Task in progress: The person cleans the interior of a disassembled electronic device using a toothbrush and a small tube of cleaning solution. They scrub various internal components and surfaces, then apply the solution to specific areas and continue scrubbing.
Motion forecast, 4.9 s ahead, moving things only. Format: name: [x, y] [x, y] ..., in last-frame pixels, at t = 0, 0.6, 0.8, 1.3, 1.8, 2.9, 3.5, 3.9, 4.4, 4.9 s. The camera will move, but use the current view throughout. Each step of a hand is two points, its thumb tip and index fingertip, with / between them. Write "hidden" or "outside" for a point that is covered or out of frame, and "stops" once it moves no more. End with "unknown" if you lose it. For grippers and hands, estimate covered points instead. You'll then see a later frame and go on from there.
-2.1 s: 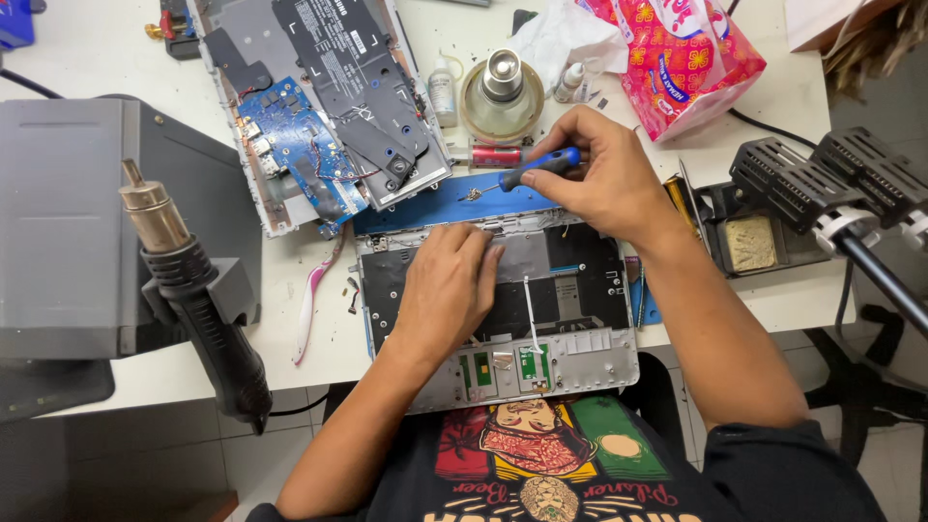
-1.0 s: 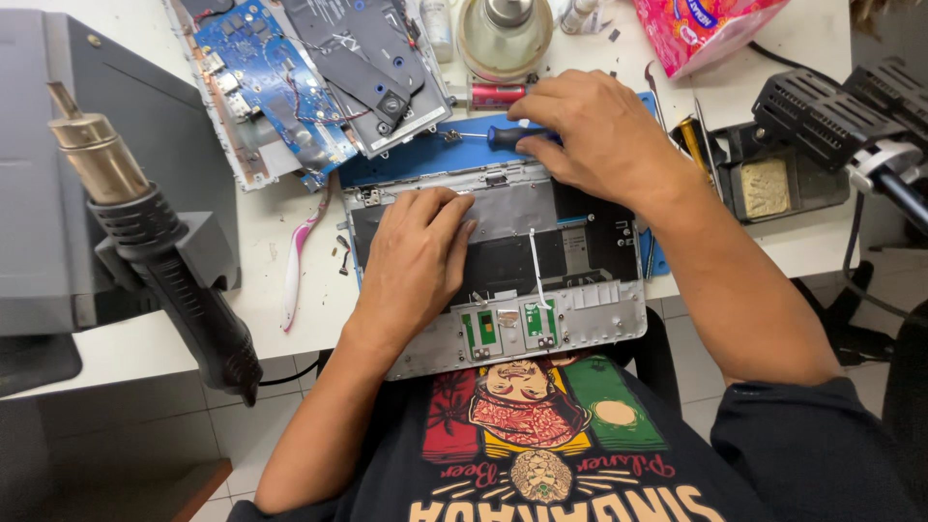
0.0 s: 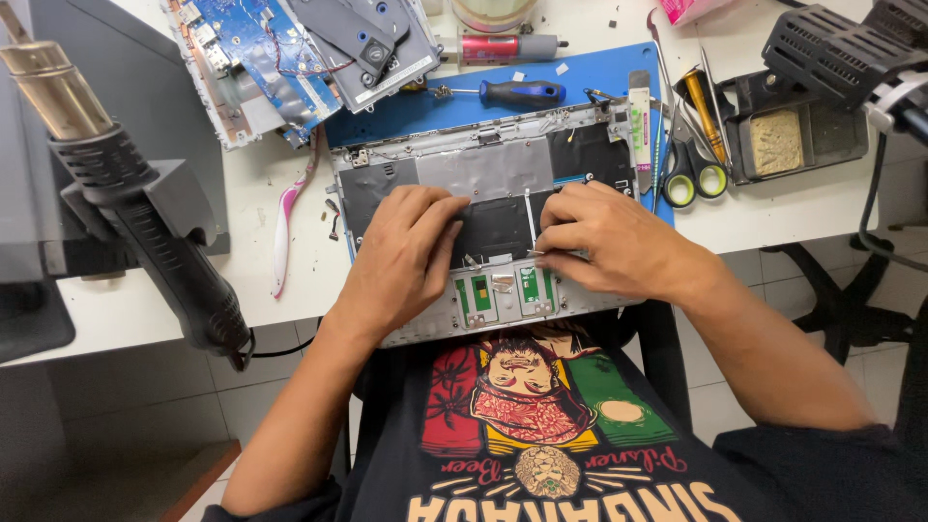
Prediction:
left hand: [453, 221]/[471, 204] [451, 232]/[464, 224] [450, 231]/[463, 223] [446, 229]/[462, 223] [460, 223]/[469, 211] [534, 223]/[535, 213] [538, 240]/[551, 232] [558, 240]/[558, 236] stops
right hand: [539, 256]/[548, 256] [535, 243]/[547, 246] [534, 237]/[542, 242] [543, 195]/[546, 208] [546, 216]/[547, 196] [588, 213]/[583, 221] [586, 226]/[586, 230] [592, 239]/[590, 211] [593, 228]/[599, 229] [590, 226]/[600, 231]

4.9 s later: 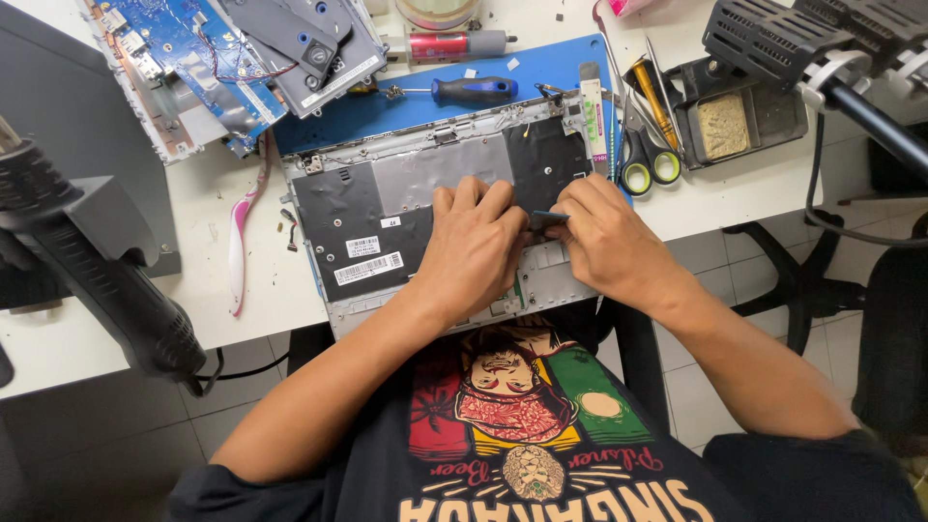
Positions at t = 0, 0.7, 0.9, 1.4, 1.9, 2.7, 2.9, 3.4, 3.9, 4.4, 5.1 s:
thin white ribbon cable: hidden [490, 203] [489, 203] [486, 206] [483, 210] [480, 216] stops
left hand: [524, 233]/[514, 236] [489, 246]/[491, 244] [486, 237]/[490, 233] [475, 244]/[493, 234] [507, 240]/[505, 240] [499, 235]/[493, 234] [468, 239]/[472, 233] [467, 230]/[469, 228] [452, 240]/[459, 232] [437, 272]/[437, 245] [427, 250]/[431, 240]
right hand: [552, 221]/[562, 225] [531, 239]/[534, 221] [527, 241]/[529, 229] [536, 229]/[532, 232] [532, 231]/[535, 234] [518, 225]/[524, 204] [501, 238]/[499, 208] [510, 246]/[513, 238] [510, 245]/[513, 239] [500, 252]/[500, 254] [474, 278]/[477, 275]

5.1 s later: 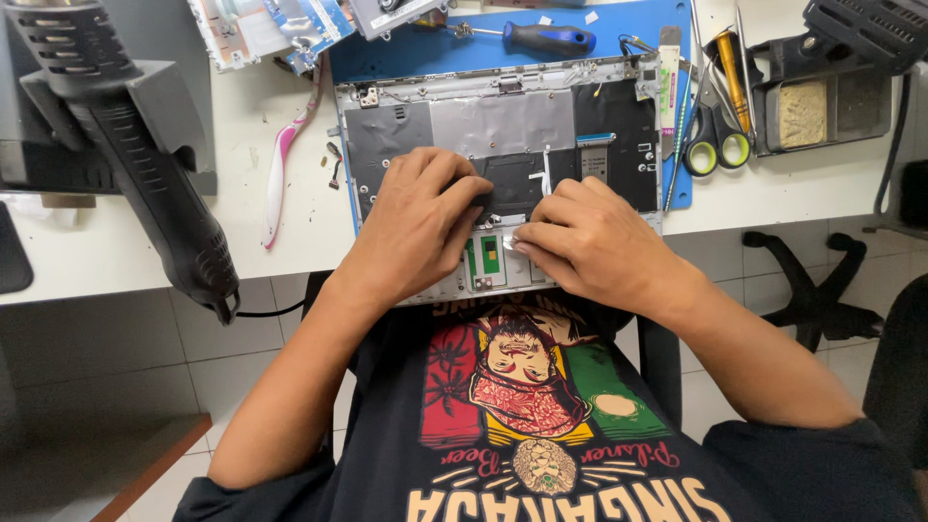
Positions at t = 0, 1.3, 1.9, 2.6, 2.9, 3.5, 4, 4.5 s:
small piece of yellow tape: [512, 242] [514, 238] [527, 245] [530, 155] [523, 140] [518, 136] [514, 124] [518, 126]
left hand: [477, 205]/[484, 195] [483, 214]/[486, 189] [476, 203]/[485, 191] [480, 203]/[486, 191] [480, 201]/[486, 191] [470, 192]/[478, 179] [496, 229]/[484, 214] [490, 212]/[478, 208]
right hand: [521, 242]/[524, 239] [523, 232]/[523, 238] [534, 240]/[535, 244] [540, 154]/[535, 150] [528, 134]/[519, 133] [520, 125]/[524, 121] [517, 129]/[517, 115] [529, 132]/[525, 105]

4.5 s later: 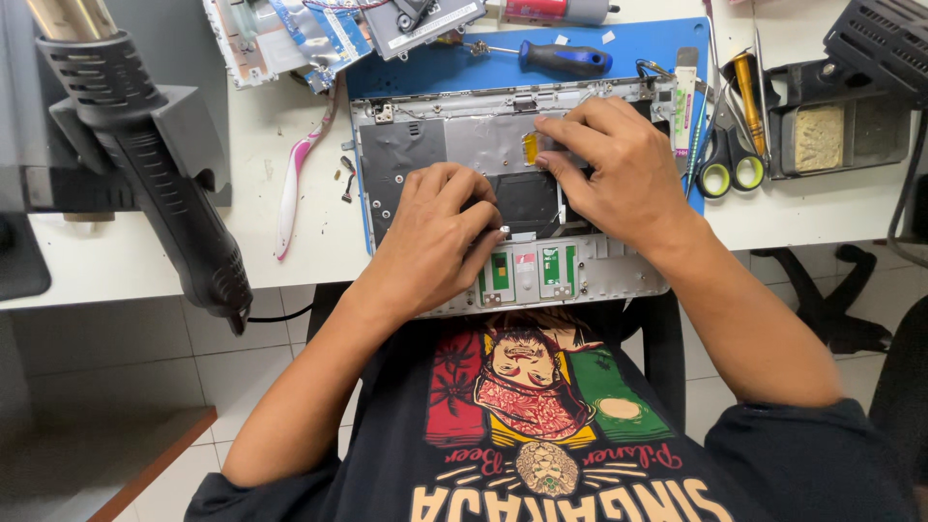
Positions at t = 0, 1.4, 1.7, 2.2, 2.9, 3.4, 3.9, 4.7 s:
left hand: [501, 231]/[489, 227] [390, 196]/[402, 153] [367, 191]/[384, 149] [368, 188]/[375, 148] [433, 191]/[427, 155] [488, 187]/[483, 156] [483, 184]/[479, 158] [440, 217]/[427, 237]
right hand: [543, 151]/[540, 125] [509, 236]/[522, 233] [499, 237]/[513, 235] [447, 262]/[439, 242] [562, 165]/[554, 158] [538, 214]/[536, 180] [521, 208]/[516, 166] [403, 149]/[402, 144]

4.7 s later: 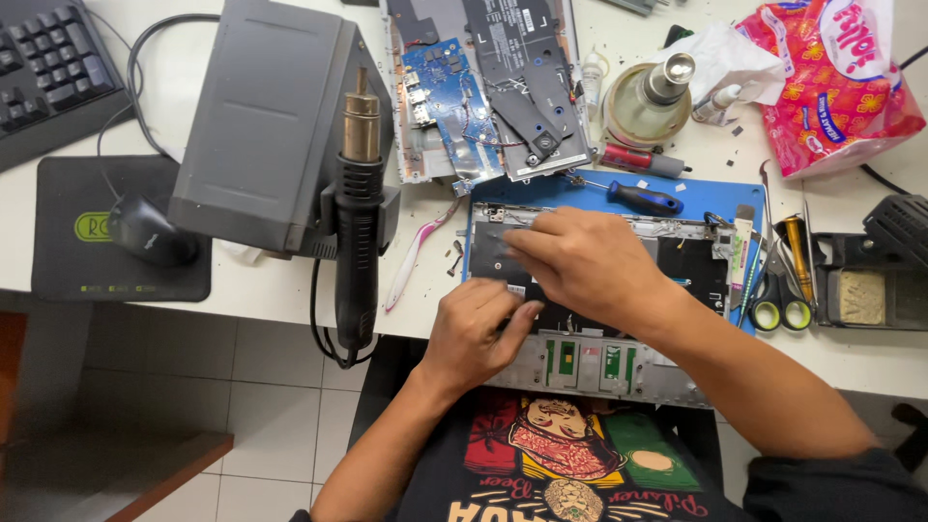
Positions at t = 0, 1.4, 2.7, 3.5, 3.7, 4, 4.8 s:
pink and white toothbrush: [422, 239] [784, 224] [590, 269] [593, 294] [625, 275] [665, 231] [649, 261]
left hand: [537, 305]/[520, 318] [604, 345]/[601, 310] [497, 221]/[499, 213] stops
right hand: [516, 249]/[515, 244] [774, 274]/[754, 249] [618, 285]/[614, 267] [615, 293]/[619, 281] [646, 267]/[648, 260] [673, 258]/[685, 245] [656, 280]/[658, 272]

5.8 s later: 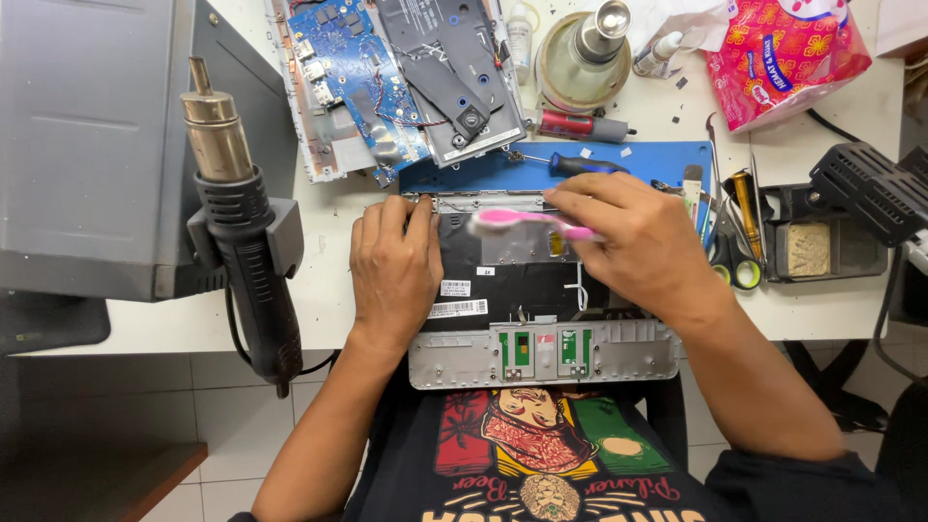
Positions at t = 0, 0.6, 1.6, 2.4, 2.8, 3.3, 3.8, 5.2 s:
pink and white toothbrush: [544, 222] [552, 185] [521, 203] [468, 232] [467, 226] [507, 96] [527, 118] [460, 163]
left hand: [433, 215]/[427, 202] [433, 216]/[429, 201] [412, 221]/[423, 195] [421, 220]/[423, 194] [422, 223]/[425, 197] [412, 231]/[400, 206] [412, 224]/[405, 214] [407, 207]/[408, 210]
right hand: [565, 219]/[547, 198] [584, 211]/[575, 204] [560, 227]/[554, 220] [503, 248]/[495, 253] [490, 253]/[487, 259] [531, 133]/[530, 142] [562, 160]/[563, 152] [501, 194]/[497, 194]

